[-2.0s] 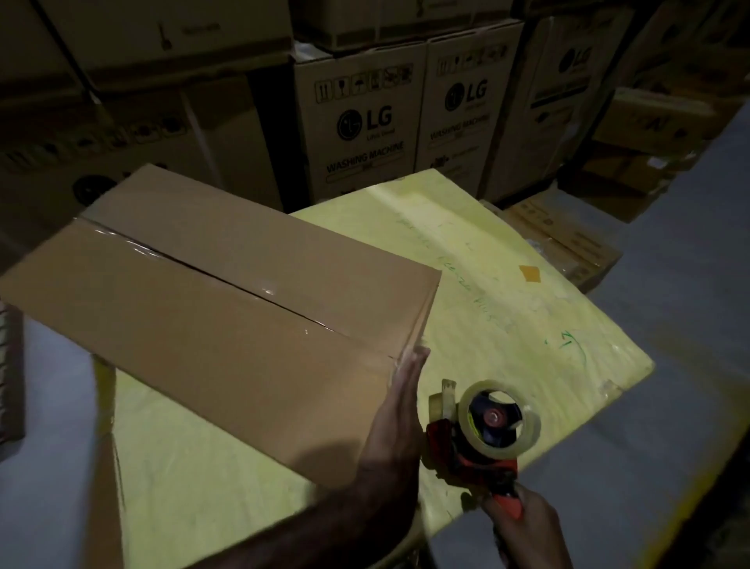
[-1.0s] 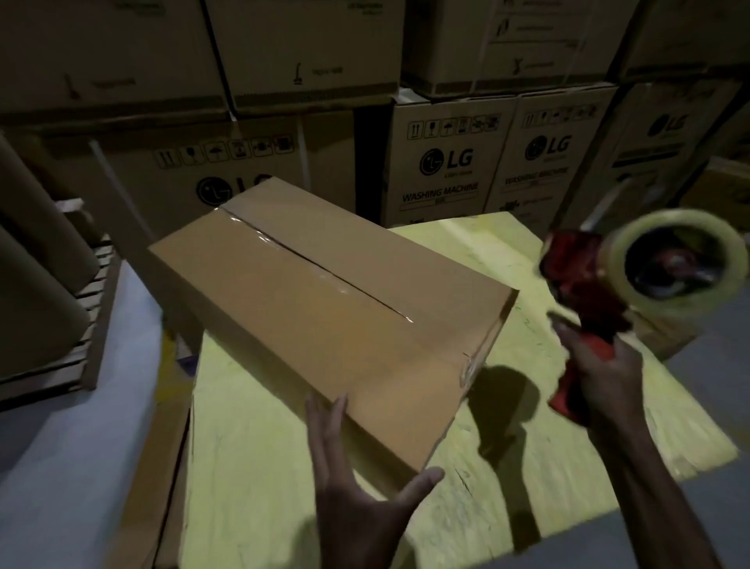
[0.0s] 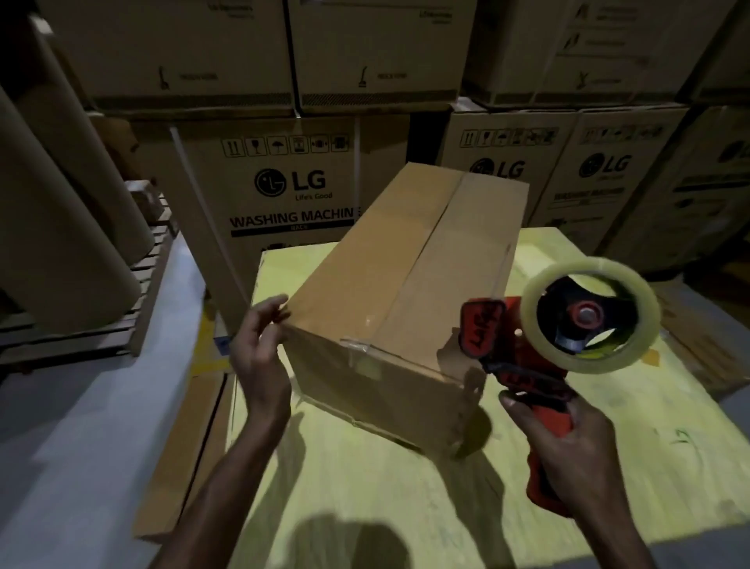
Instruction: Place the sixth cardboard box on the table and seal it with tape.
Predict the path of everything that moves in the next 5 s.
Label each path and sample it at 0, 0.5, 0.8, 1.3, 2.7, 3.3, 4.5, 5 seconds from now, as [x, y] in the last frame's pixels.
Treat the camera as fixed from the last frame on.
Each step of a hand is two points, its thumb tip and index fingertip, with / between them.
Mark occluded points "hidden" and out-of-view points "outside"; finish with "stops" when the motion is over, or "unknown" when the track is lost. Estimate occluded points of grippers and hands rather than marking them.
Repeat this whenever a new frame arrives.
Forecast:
red tape dispenser with clear tape roll: [551, 358] [405, 397] [413, 390] [396, 373] [403, 297] [412, 337] [402, 359] [430, 368]
left hand: [284, 330]/[296, 302] [351, 350]/[374, 355] [338, 382]/[371, 388] [318, 399]/[331, 391] [254, 291]/[254, 297] [279, 330]/[282, 330] [289, 328]/[288, 318] [284, 332]/[281, 329]
right hand: [501, 399]/[513, 391] [458, 452]/[480, 432] [435, 450]/[478, 461] [430, 439]/[461, 442] [440, 360]/[443, 332] [436, 400]/[438, 374] [444, 420]/[445, 390] [486, 436]/[495, 407]

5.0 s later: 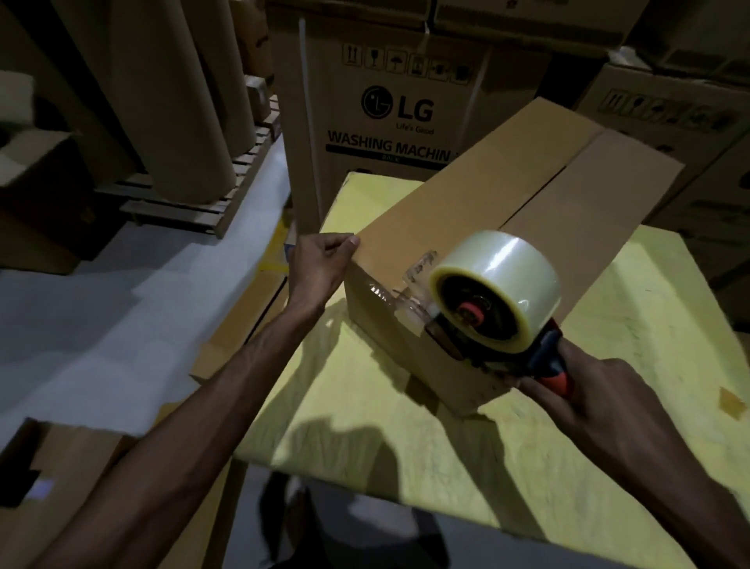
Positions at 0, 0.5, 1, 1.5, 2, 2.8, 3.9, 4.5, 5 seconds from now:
brown cardboard box: [498, 246] [548, 267] [536, 260] [531, 263] [522, 263] [522, 257] [505, 254] [505, 254] [511, 262]
red tape dispenser with clear tape roll: [483, 311] [526, 347] [527, 353] [583, 392] [614, 428] [562, 449] [554, 477] [557, 487] [557, 487]
left hand: [354, 237]/[351, 236] [429, 314]/[431, 285] [484, 394]/[455, 331] [502, 402]/[471, 331] [505, 384]/[491, 343] [493, 384]/[503, 342] [511, 401]/[518, 365] [486, 381]/[508, 348] [353, 272]/[396, 215]
right hand: [516, 390]/[536, 370] [556, 422]/[574, 392] [555, 432]/[576, 398] [617, 479]/[630, 451] [645, 508]/[659, 474] [589, 541]/[608, 500] [525, 498]/[518, 520] [481, 381]/[501, 319] [573, 385]/[580, 309]

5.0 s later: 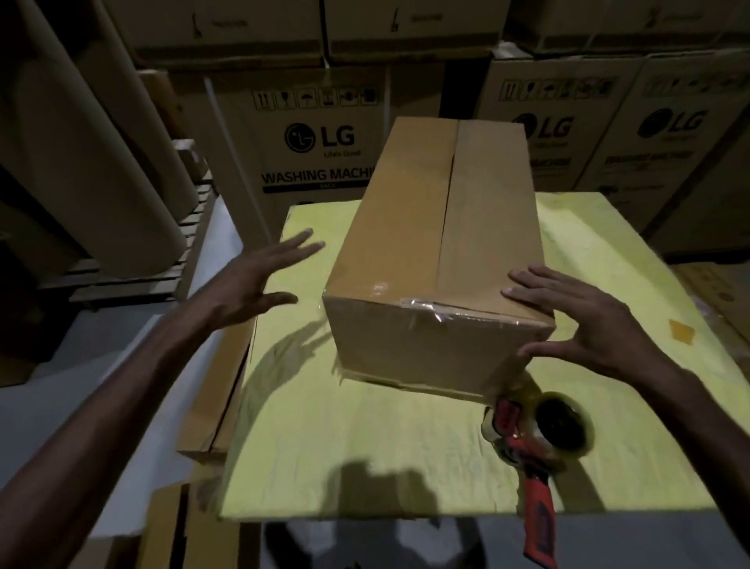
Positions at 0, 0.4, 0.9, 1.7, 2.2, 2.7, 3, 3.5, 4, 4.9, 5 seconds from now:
brown cardboard box: [437, 256] [445, 250] [445, 252] [445, 252] [445, 252] [445, 252] [445, 252] [438, 261] [422, 231] [418, 213] [418, 209]
left hand: [297, 303]/[321, 239] [339, 334]/[367, 271] [379, 341]/[413, 312] [407, 355]/[383, 365] [423, 339]/[430, 319] [350, 329]/[358, 313] [332, 329]/[340, 306] [370, 302]/[328, 255] [290, 250]/[294, 252] [433, 227]/[399, 211] [418, 207]/[382, 198]
right hand: [521, 353]/[507, 282] [507, 366]/[498, 292] [492, 356]/[475, 325] [440, 339]/[467, 319] [428, 342]/[456, 322] [517, 358]/[506, 336] [529, 357]/[521, 331] [533, 317]/[538, 290] [278, 312]/[300, 279] [569, 180]/[575, 184] [563, 198]/[575, 198]

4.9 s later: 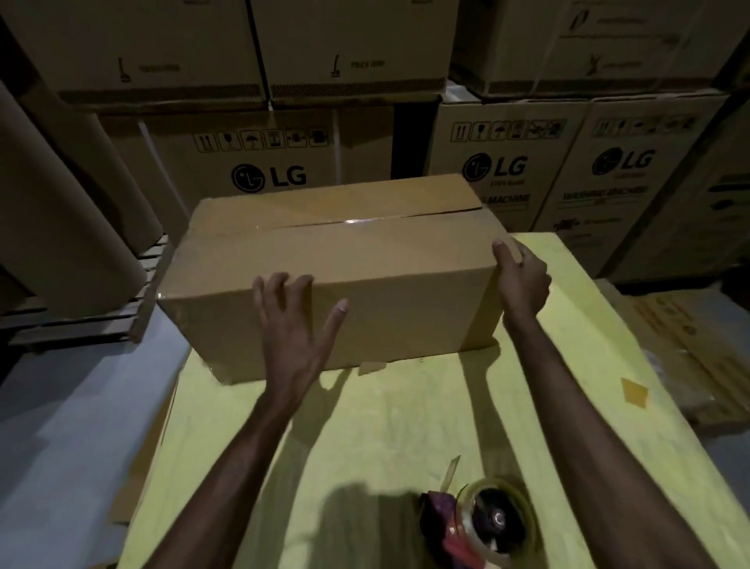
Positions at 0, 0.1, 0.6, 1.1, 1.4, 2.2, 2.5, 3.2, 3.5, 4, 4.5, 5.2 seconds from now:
brown cardboard box: [340, 277] [339, 273] [338, 276] [325, 283] [343, 293] [323, 298] stops
red tape dispenser with clear tape roll: [475, 530] [475, 530] [475, 530] [475, 530] [475, 530] [478, 534] [481, 536] [393, 409] [356, 371] [277, 254] [344, 280] [340, 295]
left hand: [342, 303]/[311, 280] [330, 278]/[298, 263] [266, 266]/[249, 258] [258, 300]/[232, 289] [230, 293]/[230, 290] [385, 511]/[370, 527] [378, 474]/[384, 507] [307, 471]/[318, 463] [267, 434]/[279, 421] [204, 324]/[214, 314] [182, 299]/[184, 302] [198, 313]/[201, 314]
right hand: [499, 241]/[509, 243] [491, 264]/[506, 261] [247, 374]/[279, 330] [403, 280]/[420, 261] [382, 335]/[410, 313] outside outside [378, 505]/[411, 484] [345, 463]/[378, 428] [297, 332]/[314, 287] [353, 347]/[368, 309] [355, 354]/[368, 317]

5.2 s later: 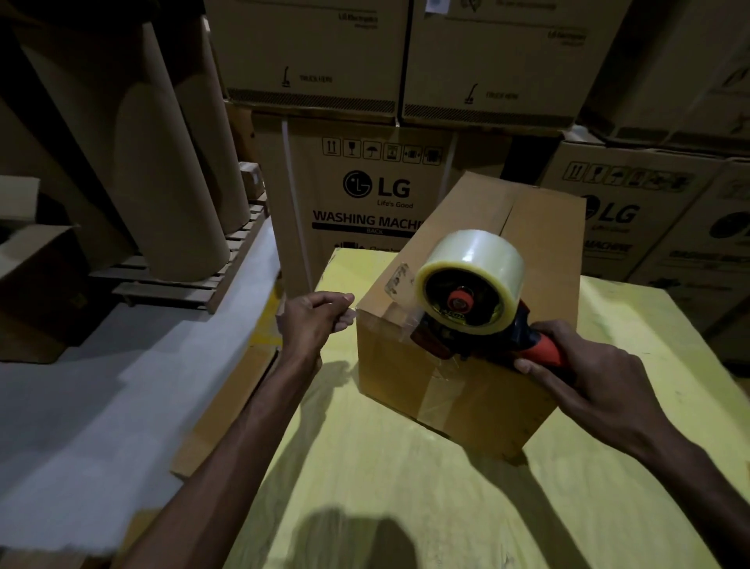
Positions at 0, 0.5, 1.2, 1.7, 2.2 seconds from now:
red tape dispenser with clear tape roll: [466, 309] [468, 336] [468, 339] [462, 335] [521, 356]
left hand: [347, 298]/[348, 299] [352, 323]/[352, 330] [322, 311]/[316, 294] [372, 309]/[362, 300] [370, 312]/[361, 302]
right hand: [524, 367]/[528, 334] [524, 393]/[527, 360] [525, 393]/[528, 358] [524, 392]/[519, 348] [595, 411]/[579, 362]

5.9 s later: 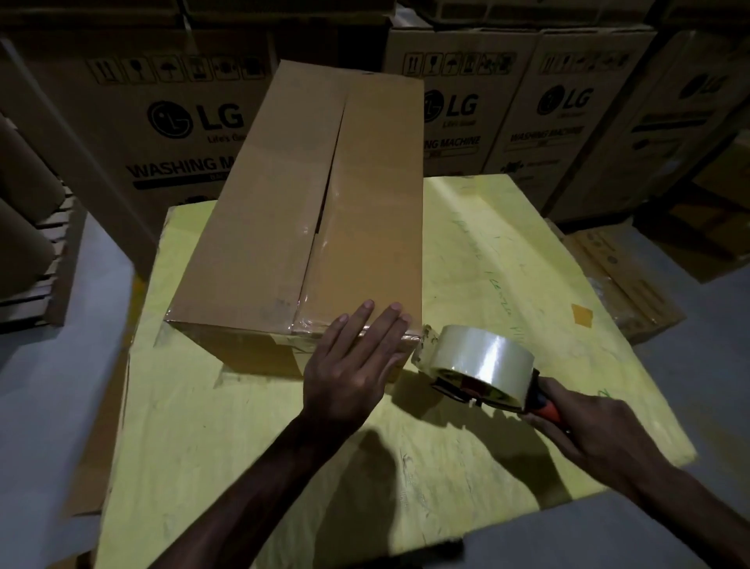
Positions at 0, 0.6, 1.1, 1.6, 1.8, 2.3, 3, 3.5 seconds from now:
brown cardboard box: hidden [307, 235] [307, 235] [303, 247] [301, 246] [308, 237] [321, 228] [322, 229]

